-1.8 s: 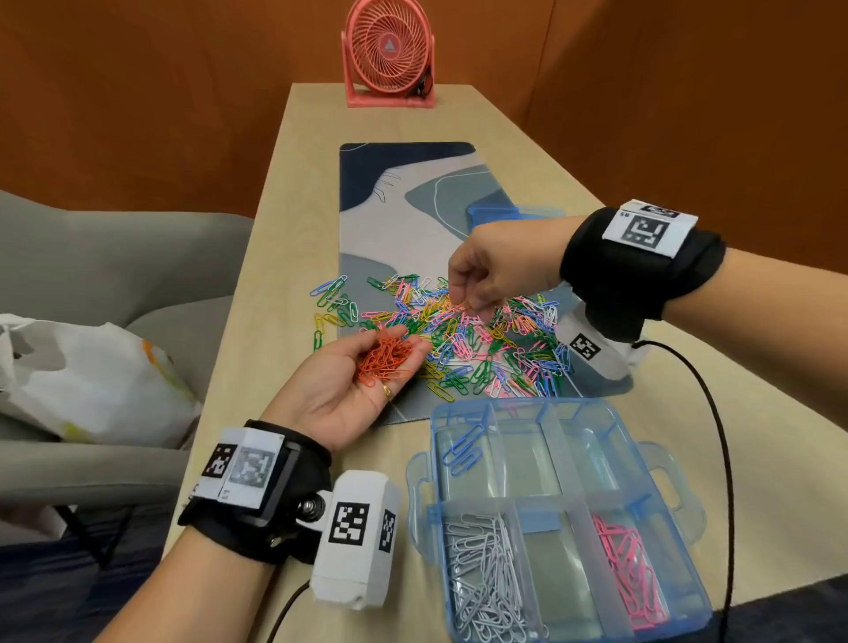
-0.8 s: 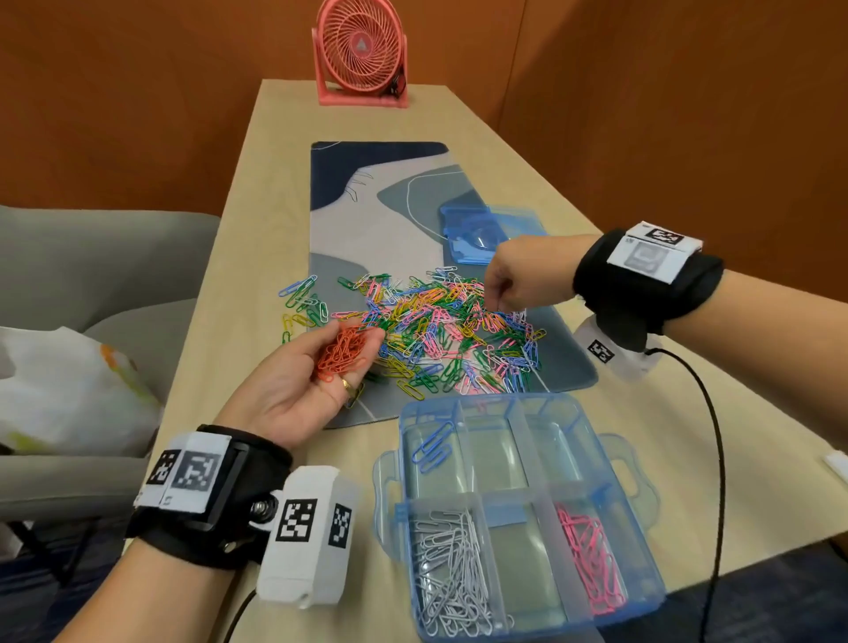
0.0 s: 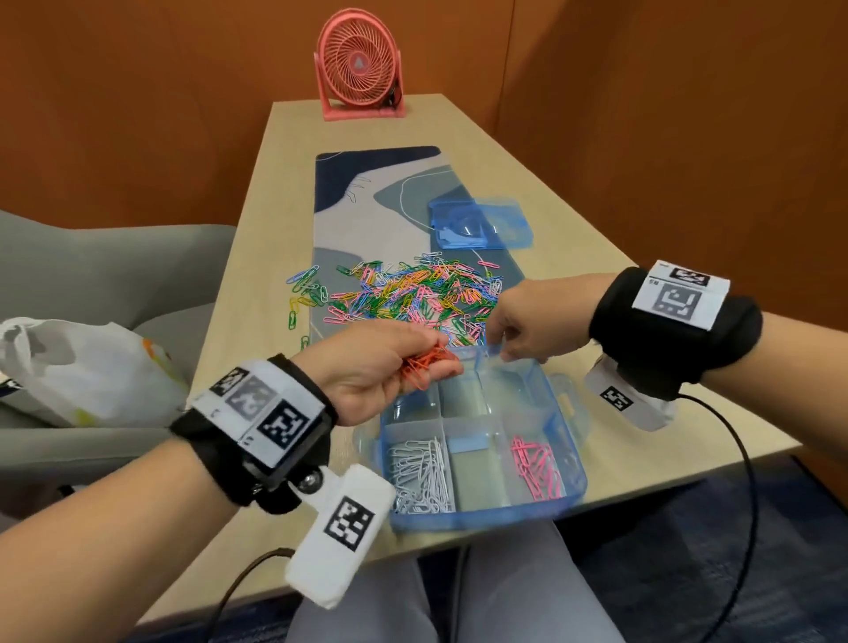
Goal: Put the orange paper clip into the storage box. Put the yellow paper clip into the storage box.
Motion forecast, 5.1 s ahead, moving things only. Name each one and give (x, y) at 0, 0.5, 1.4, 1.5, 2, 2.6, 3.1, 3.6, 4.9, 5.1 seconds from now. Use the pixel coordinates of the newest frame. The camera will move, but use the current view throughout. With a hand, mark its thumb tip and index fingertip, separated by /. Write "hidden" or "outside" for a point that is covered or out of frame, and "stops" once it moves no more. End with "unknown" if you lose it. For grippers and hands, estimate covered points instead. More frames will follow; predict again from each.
bunch of orange paper clips: (424, 359) (458, 388) (451, 389) stops
left hand: (436, 336)/(447, 342) (469, 352)/(474, 353) (379, 326)/(381, 325) (383, 357)/(385, 345) (385, 377)/(388, 358) (386, 377)/(389, 359) (382, 345)/(383, 341) (330, 287)/(338, 287) (319, 292)/(340, 292) (308, 290)/(331, 288)
right hand: (499, 351)/(493, 357) (506, 346)/(497, 362) (462, 399)/(452, 406) (457, 418)/(449, 428) (459, 380)/(444, 396) (458, 386)/(451, 384) (437, 295)/(430, 313) (386, 332)/(367, 336) (387, 334)/(378, 336) (393, 343)/(382, 338)

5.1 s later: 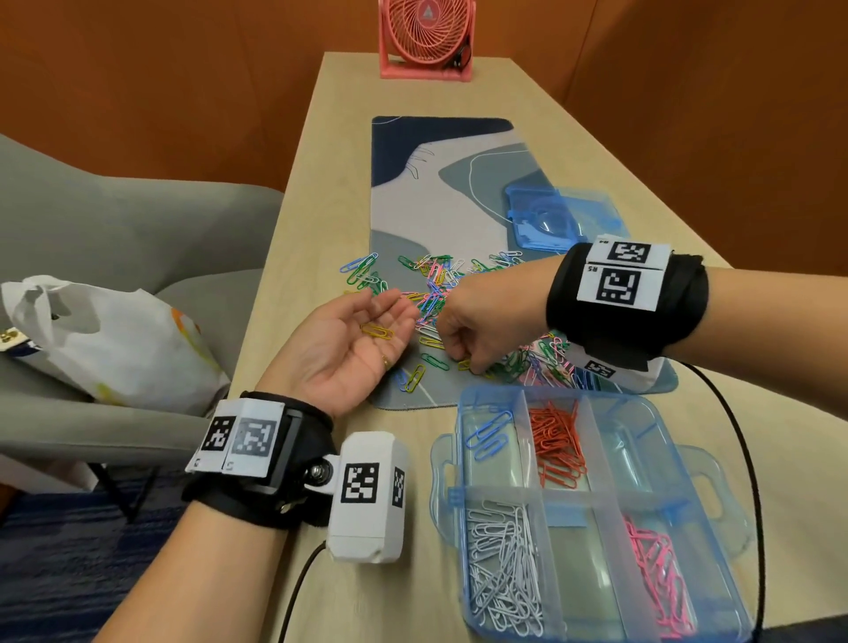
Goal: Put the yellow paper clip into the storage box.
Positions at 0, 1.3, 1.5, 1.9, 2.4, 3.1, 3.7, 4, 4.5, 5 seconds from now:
bunch of yellow paper clips: (376, 331) (378, 331) (372, 326) (365, 325) (357, 326) (380, 329) (376, 330) (375, 329) (376, 329) (381, 332)
left hand: (373, 290)/(403, 291) (377, 295)/(408, 296) (369, 290)/(397, 293) (362, 287)/(394, 289) (353, 286)/(383, 289) (380, 297)/(411, 297) (380, 302)/(408, 298) (376, 298)/(406, 296) (375, 297)/(407, 297) (385, 301)/(415, 302)
right hand: (468, 364)/(453, 355) (454, 353)/(465, 339) (449, 339)/(458, 331) (435, 343)/(439, 341) (422, 374)/(410, 371) (417, 288)/(406, 290) (475, 285)/(469, 291) (479, 304)/(471, 294) (467, 288)/(454, 289) (454, 277)/(461, 279)

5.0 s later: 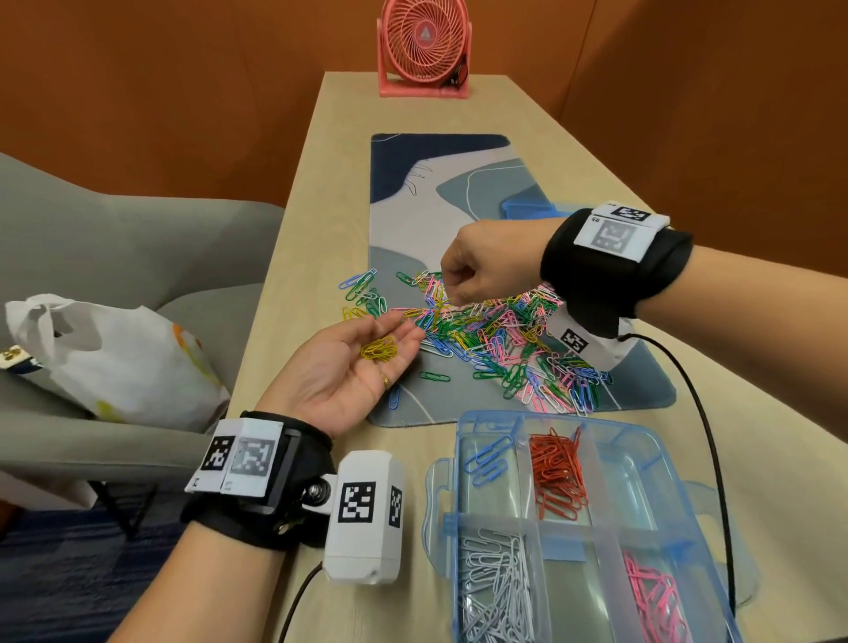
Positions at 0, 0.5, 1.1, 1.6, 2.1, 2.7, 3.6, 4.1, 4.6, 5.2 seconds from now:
bunch of yellow paper clips: (379, 349) (388, 350) (381, 347) (381, 348) (382, 349) (384, 346) (331, 340) stops
left hand: (383, 318)/(412, 319) (389, 317)/(418, 320) (383, 316)/(413, 316) (382, 315)/(412, 316) (382, 315)/(412, 318) (378, 311)/(404, 303) (331, 312)/(346, 305) (321, 308)/(335, 303) (330, 308)/(344, 303) (328, 309)/(344, 303)
right hand: (451, 293)/(458, 295) (413, 306)/(409, 313) (470, 326)/(460, 323) (455, 339)/(466, 331) (460, 336)/(454, 329) (404, 320)/(384, 326) (414, 305)/(403, 306) (389, 291)/(378, 292) (360, 303)/(363, 308) (370, 296)/(367, 301)

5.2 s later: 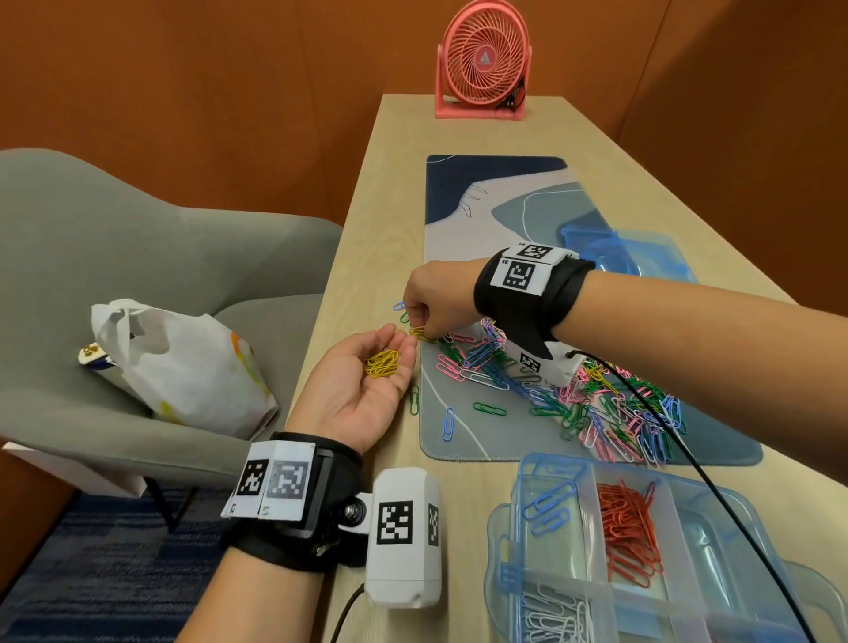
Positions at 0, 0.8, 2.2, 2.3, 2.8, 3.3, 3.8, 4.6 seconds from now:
bunch of yellow paper clips: (383, 362) (383, 364) (386, 356) (380, 356) (364, 356) (408, 361) (430, 367) (430, 368)
left hand: (385, 332)/(402, 327) (388, 332)/(404, 328) (391, 332)/(398, 319) (385, 328)/(393, 318) (361, 332)/(373, 318) (417, 352)/(425, 324) (439, 339)/(459, 337) (434, 335)/(460, 338)
right hand: (426, 320)/(421, 324) (432, 332)/(437, 330) (402, 336)/(402, 330) (405, 337)/(406, 329) (420, 328)/(412, 330) (473, 283)/(454, 293) (503, 318)/(490, 315) (509, 305)/(505, 308)

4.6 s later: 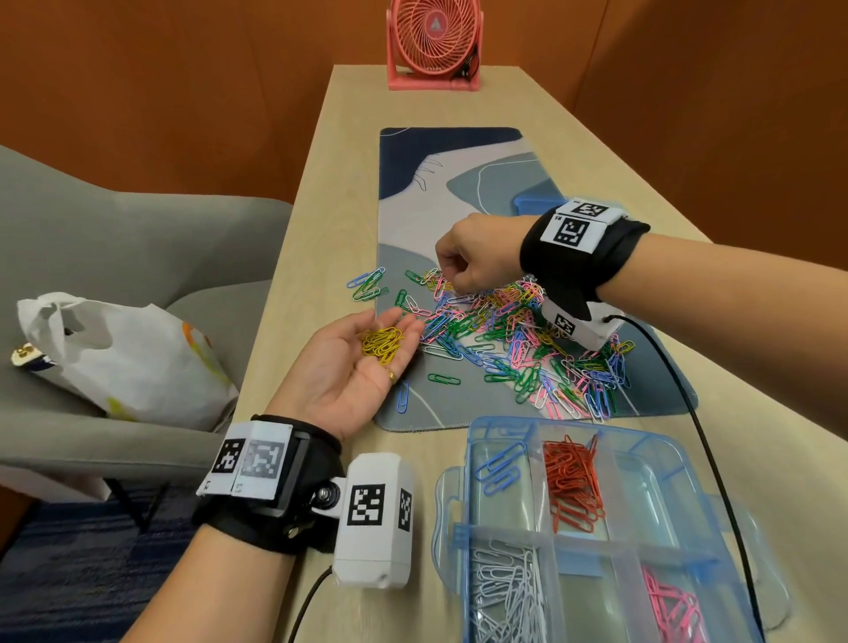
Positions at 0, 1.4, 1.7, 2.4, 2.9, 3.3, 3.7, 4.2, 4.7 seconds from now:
bunch of yellow paper clips: (382, 343) (395, 348) stops
left hand: (384, 310)/(410, 311) (395, 319)/(425, 316) (397, 319)/(425, 316) (396, 318)/(424, 316) (395, 318)/(425, 316) (393, 318)/(423, 318) (395, 319)/(425, 317) (396, 319)/(424, 315) (403, 327)/(420, 317)
right hand: (461, 277)/(457, 280) (510, 291)/(508, 288) (510, 279)/(508, 278) (493, 300)/(501, 295) (501, 296)/(490, 293) (494, 301)/(485, 297) (479, 280)/(468, 279) (422, 310)/(396, 307) (481, 322)/(480, 320)

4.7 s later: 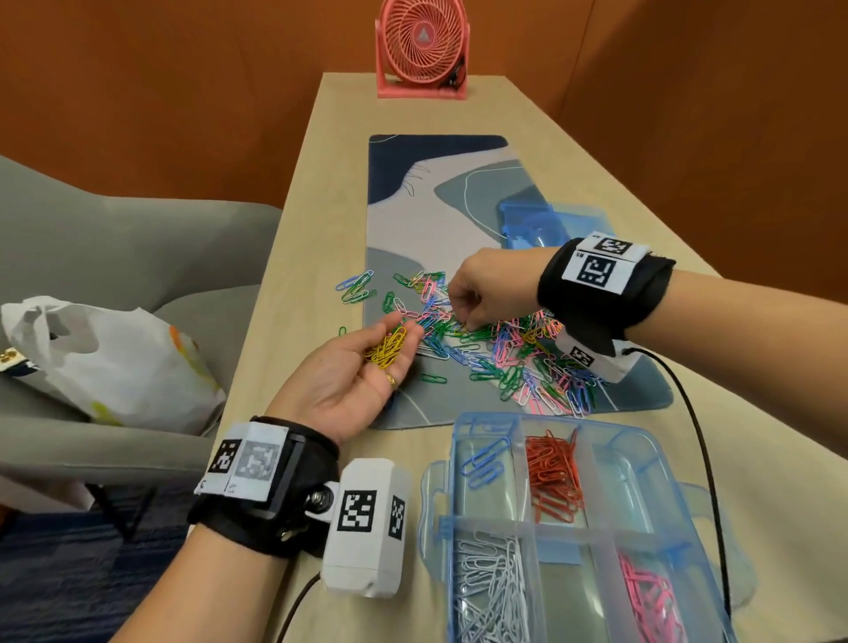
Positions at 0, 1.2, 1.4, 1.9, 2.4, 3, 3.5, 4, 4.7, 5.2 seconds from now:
bunch of yellow paper clips: (388, 347) (412, 360) (416, 361) (418, 360) (409, 369) (452, 375) (500, 381) (468, 366) (456, 353) (477, 370)
left hand: (391, 327)/(408, 317) (418, 336)/(438, 335) (426, 337)/(443, 334) (416, 328)/(451, 330) (427, 340)/(438, 336) (469, 344)/(490, 342) (516, 350)/(539, 350) (481, 340)/(507, 337) (470, 323)/(497, 319) (484, 326)/(523, 342)
right hand: (467, 323)/(466, 320) (539, 325)/(546, 325) (535, 309)/(531, 307) (428, 333)/(405, 328) (559, 327)/(541, 336) (583, 357)/(579, 361) (577, 344)/(573, 353) (573, 343)/(574, 348) (562, 345)/(565, 349) (557, 310)/(541, 312)

